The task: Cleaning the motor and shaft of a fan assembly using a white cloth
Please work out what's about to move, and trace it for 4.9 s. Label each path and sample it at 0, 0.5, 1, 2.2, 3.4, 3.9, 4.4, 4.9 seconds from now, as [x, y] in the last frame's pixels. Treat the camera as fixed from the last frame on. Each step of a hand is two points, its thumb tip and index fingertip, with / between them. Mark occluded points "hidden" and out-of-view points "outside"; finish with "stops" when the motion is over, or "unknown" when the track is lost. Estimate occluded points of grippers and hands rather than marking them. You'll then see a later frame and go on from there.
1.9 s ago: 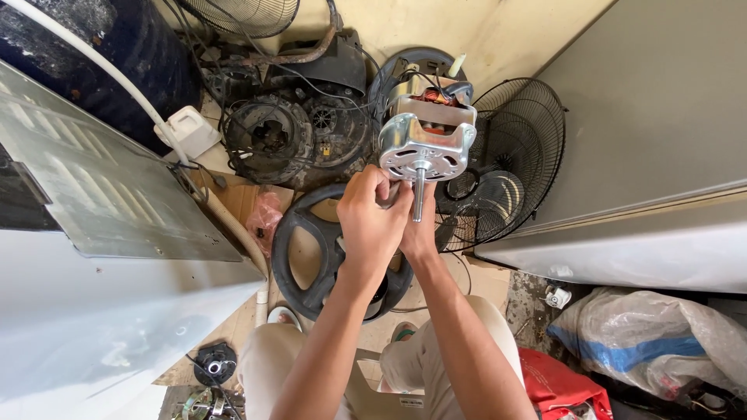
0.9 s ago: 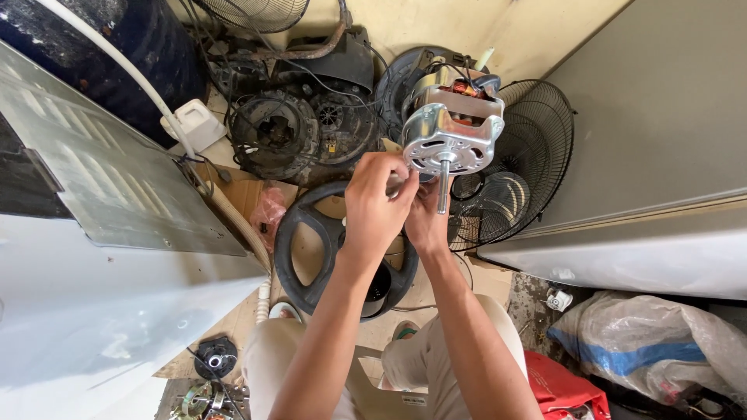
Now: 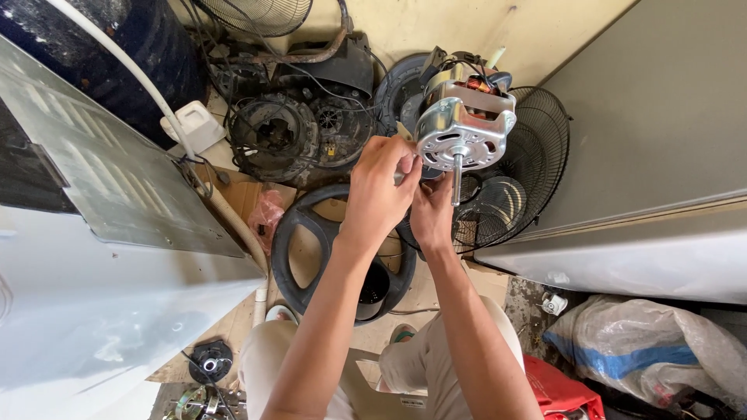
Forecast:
white cloth: [405, 136] [403, 184] [394, 163] [398, 178] [404, 167] [404, 161] [390, 162] [396, 167]
stand fan with exposed metal motor: [463, 131] [459, 134] [449, 137] [469, 131] [460, 132] [455, 131] [449, 144] [450, 141]
left hand: [416, 156]/[401, 172] [413, 154]/[419, 157] [422, 158]/[409, 156] [410, 145]/[417, 145] [419, 150]/[421, 137] [420, 152]/[407, 153] [416, 165]/[405, 158] [422, 169]/[411, 161]
right hand: [409, 178]/[442, 155] [405, 181]/[434, 158] [404, 177]/[417, 166] [404, 177]/[434, 158] [408, 177]/[432, 162] [404, 175]/[422, 167] [392, 179]/[429, 158] [401, 176]/[424, 169]

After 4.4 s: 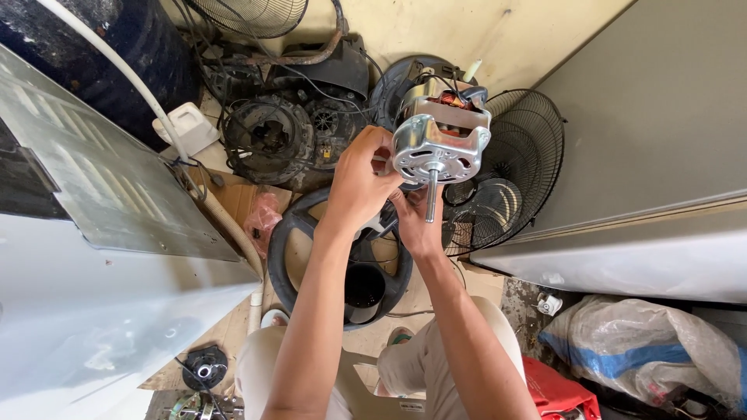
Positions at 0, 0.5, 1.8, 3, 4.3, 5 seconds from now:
white cloth: [381, 163] [386, 169] [384, 175] [394, 169] [368, 178] [375, 191]
stand fan with exposed metal motor: [440, 144] [441, 141] [434, 137] [456, 122] [432, 128] [425, 135]
left hand: [407, 165]/[396, 159] [413, 170]/[402, 162] [397, 168]/[406, 147] [405, 181]/[410, 161] [390, 171]/[386, 161] [387, 183]/[385, 183]
right hand: [383, 180]/[419, 158] [392, 177]/[415, 170] [386, 179]/[428, 152] [400, 172]/[432, 148] [383, 168]/[429, 138] [383, 181]/[424, 153]

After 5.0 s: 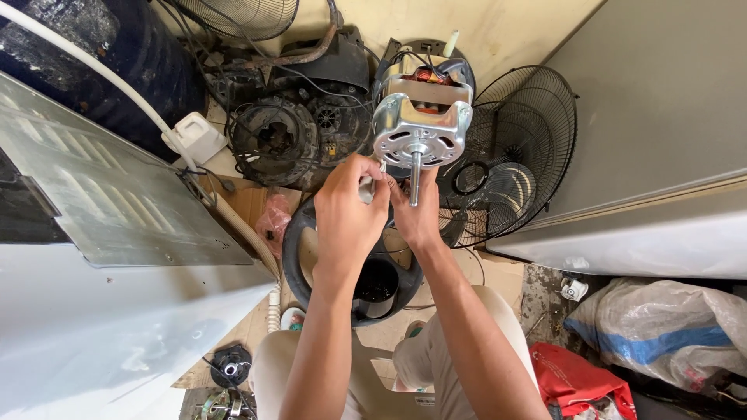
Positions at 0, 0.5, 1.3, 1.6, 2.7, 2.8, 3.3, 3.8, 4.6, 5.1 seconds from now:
white cloth: [369, 188] [360, 176] [385, 188] [355, 177] [372, 199] [365, 195] [367, 190] [368, 181] [359, 220] [349, 172]
stand fan with exposed metal motor: [421, 126] [410, 130] [416, 121] [413, 122] [395, 118] [393, 117] [400, 123] [395, 126] [367, 110] [384, 119]
left hand: [381, 179]/[378, 179] [360, 171]/[357, 172] [397, 179]/[398, 181] [364, 170]/[356, 176] [381, 182]/[362, 171] [364, 182]/[354, 166] [372, 190]/[363, 176] [399, 171]/[367, 155] [343, 150]/[343, 133] [364, 134]/[368, 131]
right hand: [382, 176]/[423, 144] [369, 176]/[407, 154] [384, 181]/[410, 156] [367, 167]/[404, 157] [381, 177]/[410, 142] [378, 174]/[410, 140] [382, 185]/[404, 138] [384, 197]/[407, 137] [376, 181]/[385, 169] [381, 185]/[392, 174]

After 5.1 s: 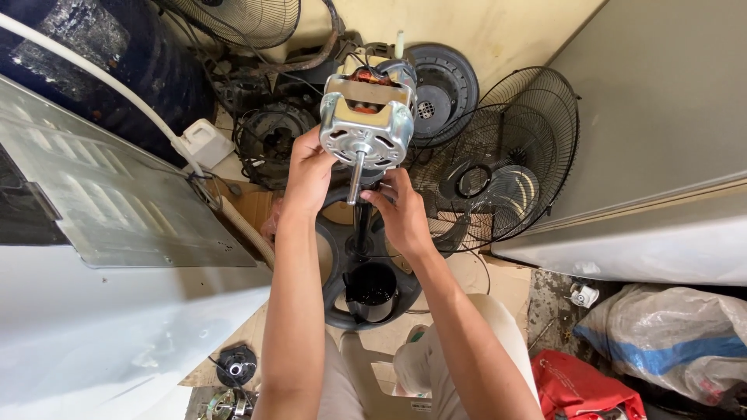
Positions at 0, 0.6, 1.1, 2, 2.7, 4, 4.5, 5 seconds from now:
white cloth: [337, 175] [316, 100] [351, 173] [409, 83] hidden [424, 184] [443, 162] [441, 153]
stand fan with exposed metal motor: [366, 124] [372, 126] [388, 120] [461, 153] [447, 183] [360, 214] [365, 207] [363, 199]
left hand: [348, 139]/[351, 135] [305, 98]/[330, 66] [365, 91]/[373, 109] [419, 134]/[418, 61] [405, 153]/[391, 177] [364, 191]/[401, 187] [415, 165]/[417, 152] [393, 139]/[410, 129]
right hand: [364, 187]/[376, 177] [364, 196]/[377, 178] [370, 186]/[383, 178] [408, 210]/[437, 168] [404, 229]/[419, 201] [369, 236]/[393, 203] [362, 230]/[391, 201] [360, 230]/[384, 202]

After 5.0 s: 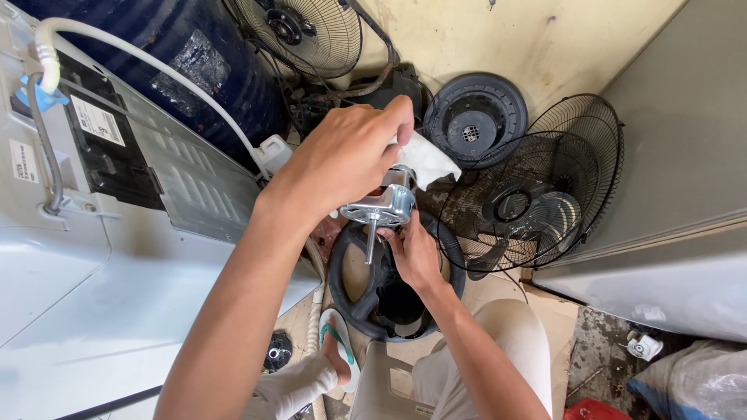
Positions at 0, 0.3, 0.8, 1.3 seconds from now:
white cloth: [425, 159] [433, 162] [426, 163] [331, 118]
stand fan with exposed metal motor: [383, 204] [389, 206] [376, 207] [366, 195]
left hand: [387, 146]/[397, 138] [382, 151]/[410, 139] [391, 151]/[401, 135] [308, 82]/[313, 73]

